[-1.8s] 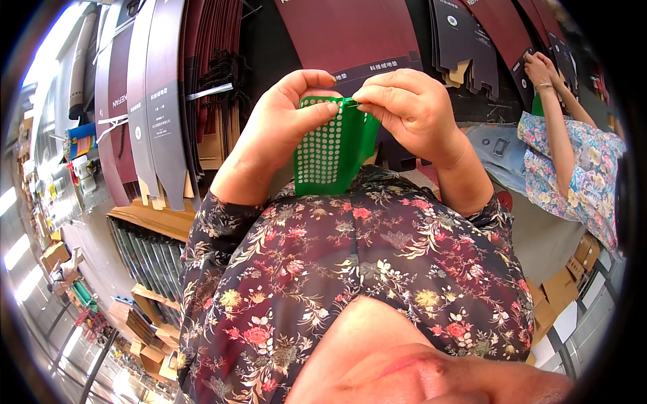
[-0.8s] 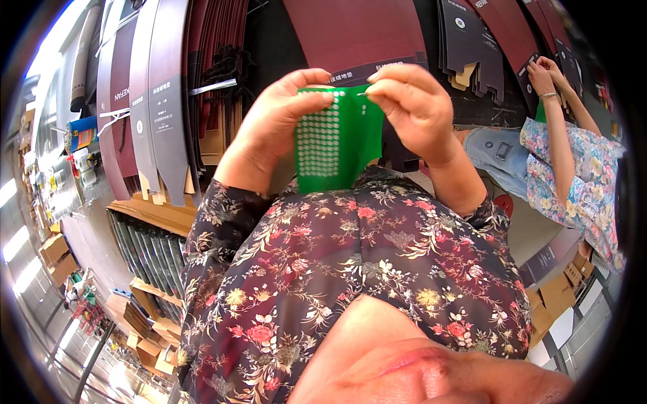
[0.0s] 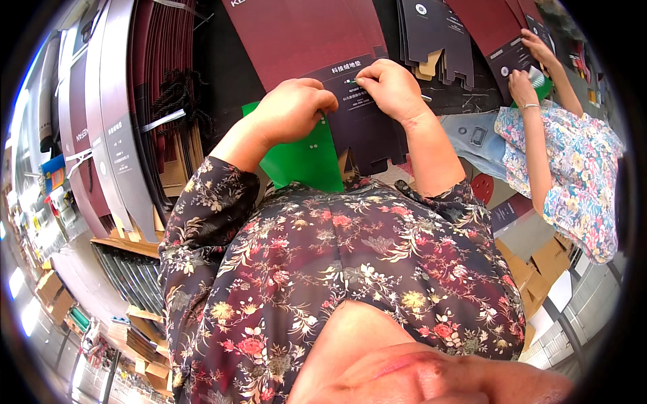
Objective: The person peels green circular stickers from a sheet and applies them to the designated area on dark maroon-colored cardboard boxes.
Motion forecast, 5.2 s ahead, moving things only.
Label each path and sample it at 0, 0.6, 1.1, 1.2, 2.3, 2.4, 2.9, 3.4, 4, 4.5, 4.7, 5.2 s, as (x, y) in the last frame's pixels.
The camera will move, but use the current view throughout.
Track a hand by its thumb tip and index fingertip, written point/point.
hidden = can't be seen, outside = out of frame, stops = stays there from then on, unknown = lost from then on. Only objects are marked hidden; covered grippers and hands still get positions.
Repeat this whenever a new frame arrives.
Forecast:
green sticker sheet: (301, 154) (298, 163) (298, 159) (296, 157) (257, 198) (259, 218) (255, 220) (232, 198) (173, 211) (280, 102) (268, 91) (299, 119)
flat maroon cardboard box: (113, 116) (113, 116) (113, 116) (113, 116) (113, 116) (113, 116) (145, 65) (154, 50) (198, 2) outside (319, 19) (308, 42)
left hand: (314, 116)/(327, 109) (323, 127)/(335, 122) (324, 114)/(336, 115) (325, 113)/(337, 114) (223, 205)/(224, 198) (218, 218)/(216, 215) (208, 230)/(199, 234) (195, 204)/(187, 201) (106, 234)/(87, 235) (194, 66)/(186, 49) (227, 61)/(221, 50) (260, 103)/(256, 92)
right hand: (360, 81)/(361, 80) (350, 86)/(351, 86) (354, 84)/(354, 79) (362, 78)/(361, 71) (308, 33)/(315, 16) (225, 34)/(240, 24) (185, 48)/(217, 19) (179, 50)/(217, 15) outside (363, 32)/(375, 20) (369, 43)/(386, 24) (298, 97)/(296, 70)

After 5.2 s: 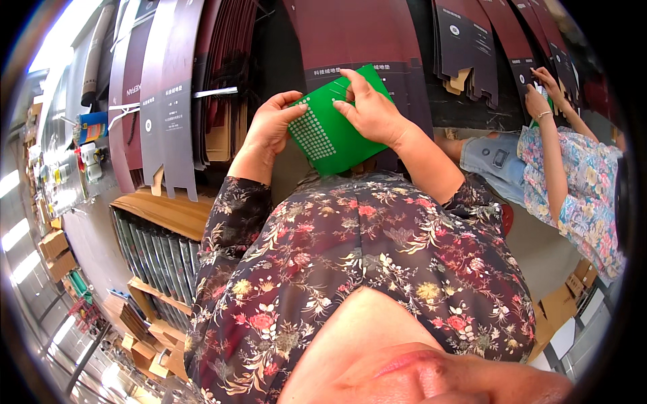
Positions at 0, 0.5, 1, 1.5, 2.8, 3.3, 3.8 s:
green sticker sheet: (339, 123) (343, 139) (345, 137) (349, 142) (349, 143) (345, 138) (355, 147)
small green round sticker: hidden hidden hidden hidden (332, 111) (350, 102) (384, 89)
left hand: (305, 104)/(302, 95) (317, 115)/(310, 102) (320, 115)/(314, 101) (324, 115)/(319, 102) (323, 114)/(318, 102) (315, 113)/(311, 99) (335, 108)/(345, 98)
right hand: (340, 102)/(340, 79) (341, 117)/(333, 105) (346, 117)/(339, 109) (349, 117)/(342, 110) (350, 116)/(343, 109) (365, 109)/(359, 102) (399, 93)/(396, 89)

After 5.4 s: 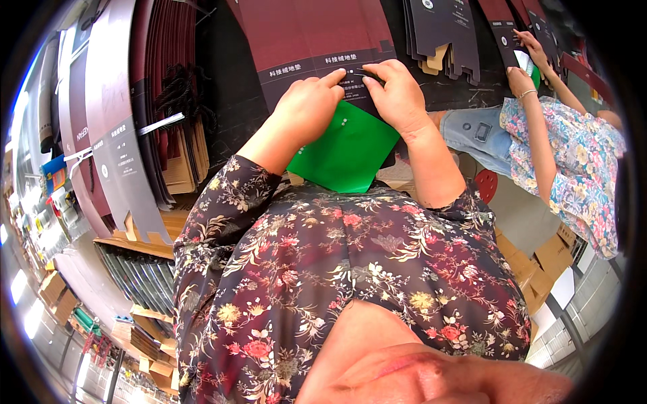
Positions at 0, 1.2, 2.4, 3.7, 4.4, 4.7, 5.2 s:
green sticker sheet: (342, 147) (246, 137) (296, 121) (310, 131) (311, 131) (307, 126) (313, 133)
flat maroon cardboard box: (315, 35) (384, 24) (443, 13) stops
small green round sticker: (348, 72) (401, 39) hidden hidden hidden hidden hidden
left hand: (325, 105)/(330, 100) (196, 145)/(193, 135) (269, 101)/(262, 82) (279, 108)/(269, 91) (287, 106)/(275, 87) (288, 108)/(277, 85) (291, 110)/(277, 85)
right hand: (367, 78)/(366, 68) (412, 44)/(424, 38) (315, 102)/(308, 88) (316, 106)/(310, 96) (319, 102)/(313, 92) (315, 113)/(310, 93) (313, 113)/(308, 102)

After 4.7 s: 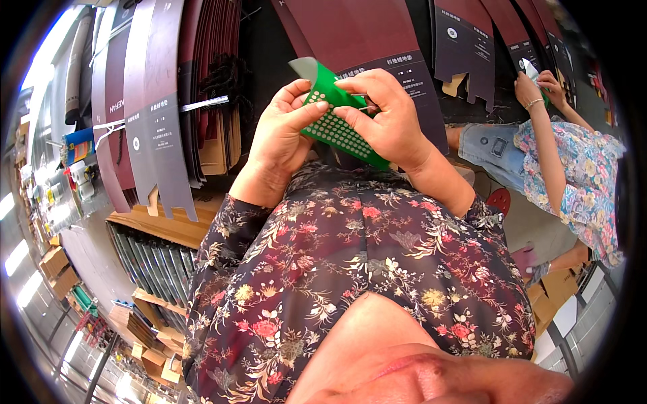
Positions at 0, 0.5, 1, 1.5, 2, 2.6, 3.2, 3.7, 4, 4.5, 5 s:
green sticker sheet: (337, 121) (342, 129) (348, 127) (348, 129) (349, 133) (264, 98) (340, 142) (341, 146) (338, 148) (336, 145) (317, 147)
flat maroon cardboard box: (362, 40) (362, 40) (362, 40) (362, 40) (362, 40) (362, 40) (362, 40) (362, 40) (362, 40) (362, 40) (335, 39)
small green round sticker: hidden hidden hidden hidden (336, 97) (412, 73) (393, 74) (386, 79) (384, 79) stops
left hand: (321, 103)/(311, 82) (323, 105)/(311, 83) (324, 102)/(312, 82) (325, 100)/(313, 80) (326, 100)/(315, 80) (206, 96)/(198, 70) (333, 99)/(347, 97) (362, 102)/(371, 100) (360, 103)/(366, 100) (357, 98)/(364, 95) (324, 105)/(328, 99)
right hand: (345, 109)/(342, 90) (343, 110)/(340, 99) (358, 99)/(356, 80) (354, 101)/(348, 91) (352, 100)/(346, 93) (417, 79)/(413, 73) (405, 75)/(400, 75) (397, 80)/(394, 78) (391, 84)/(390, 78) (406, 81)/(406, 73) (398, 98)/(413, 84)

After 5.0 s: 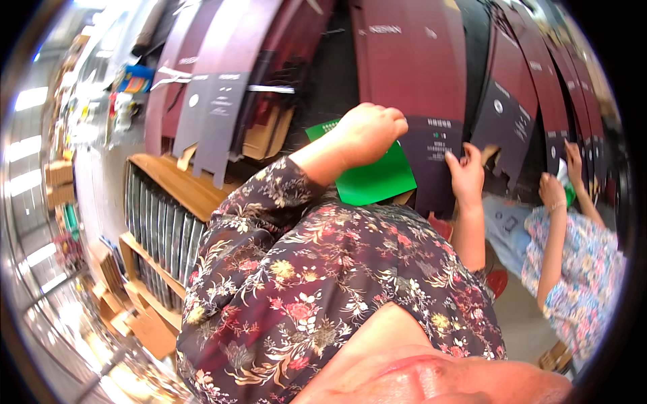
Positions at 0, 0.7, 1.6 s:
green sticker sheet: (369, 172) (389, 166) (362, 150)
flat maroon cardboard box: (414, 86) (483, 58) hidden
flat maroon cardboard box: (227, 63) (303, 20) (457, 90)
left hand: (388, 138)/(392, 134) (367, 163)/(378, 159) (338, 127)/(356, 122)
right hand: (445, 155)/(461, 146) (338, 19)/(354, 23) (484, 86)/(486, 78)

